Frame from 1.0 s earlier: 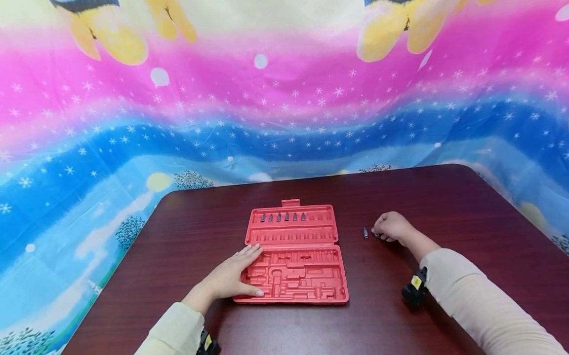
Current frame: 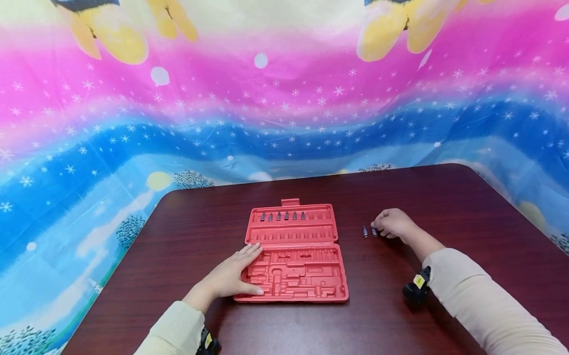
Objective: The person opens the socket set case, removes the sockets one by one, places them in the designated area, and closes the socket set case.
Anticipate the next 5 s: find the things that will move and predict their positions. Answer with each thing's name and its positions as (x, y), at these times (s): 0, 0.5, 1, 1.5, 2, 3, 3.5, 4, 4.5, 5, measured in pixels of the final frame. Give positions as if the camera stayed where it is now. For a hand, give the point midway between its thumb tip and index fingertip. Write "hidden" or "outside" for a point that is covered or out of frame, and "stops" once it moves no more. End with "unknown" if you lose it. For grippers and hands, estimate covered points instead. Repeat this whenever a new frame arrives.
right hand: (377, 225) (363, 219) (339, 214) (315, 209) (304, 209) (306, 212) (305, 214) (304, 213) (303, 207) (315, 205)

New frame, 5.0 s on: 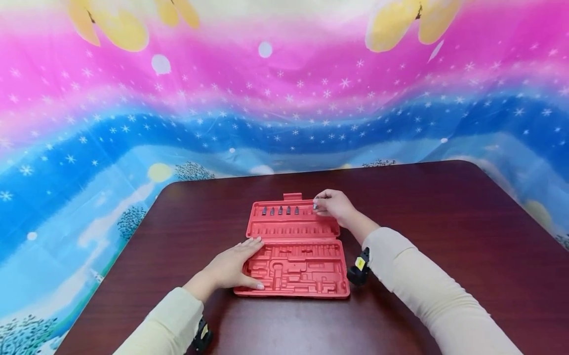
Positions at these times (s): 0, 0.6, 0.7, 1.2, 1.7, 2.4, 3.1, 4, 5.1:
small metal bit socket: (316, 206) (338, 206) (343, 206) (363, 210) (377, 214) (391, 226) stops
right hand: (317, 200) (341, 200) (346, 200) (364, 203) (380, 208) (393, 220) (390, 224) (389, 225) (386, 218)

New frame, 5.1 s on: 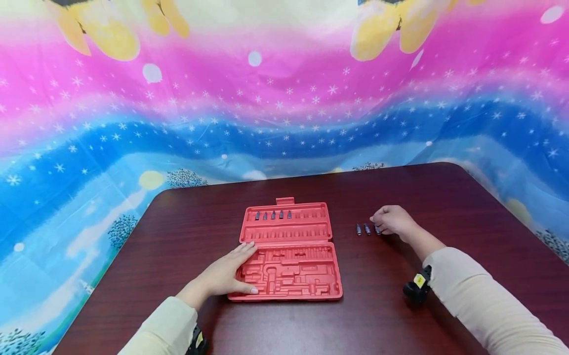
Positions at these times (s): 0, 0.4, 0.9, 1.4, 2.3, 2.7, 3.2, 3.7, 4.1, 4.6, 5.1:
right hand: (376, 219) (362, 218) (340, 217) (317, 212) (293, 207) (290, 206) (289, 204) (288, 205) (291, 207) (290, 210) (290, 212)

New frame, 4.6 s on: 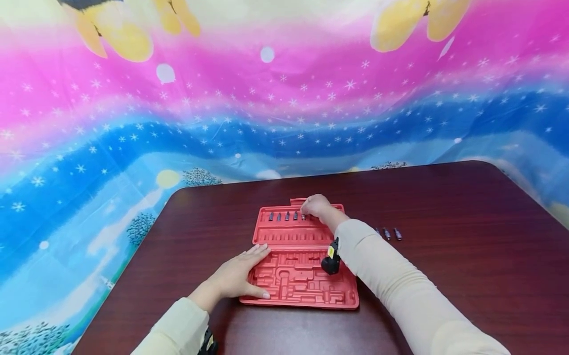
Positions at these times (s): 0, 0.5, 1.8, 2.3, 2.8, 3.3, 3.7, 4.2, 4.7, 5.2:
small metal bit socket: (303, 216) (303, 216) (314, 208) (335, 210) (356, 212) (376, 215) (392, 219) (407, 228) (408, 235) (408, 234)
right hand: (304, 212) (304, 213) (317, 201) (338, 202) (360, 203) (380, 207) (396, 212) (411, 221) (411, 227) (410, 227)

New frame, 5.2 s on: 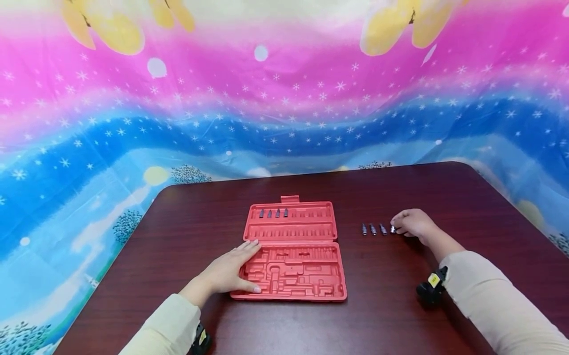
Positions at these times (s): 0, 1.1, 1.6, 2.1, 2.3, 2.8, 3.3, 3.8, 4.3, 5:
right hand: (395, 223) (393, 224) (394, 224) (394, 220) (390, 216) (361, 213) (326, 213) (305, 209) (292, 207) (285, 206)

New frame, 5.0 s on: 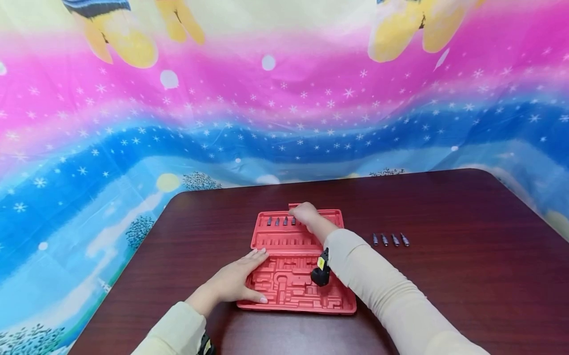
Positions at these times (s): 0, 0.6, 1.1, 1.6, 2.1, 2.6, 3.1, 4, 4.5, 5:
small metal bit socket: (293, 221) (293, 220) (293, 220) (293, 219) (296, 219) (306, 219) (322, 219) (362, 221) (387, 224) (405, 227)
right hand: (292, 214) (294, 214) (293, 216) (294, 214) (298, 213) (309, 213) (324, 212) (364, 213) (389, 216) (407, 220)

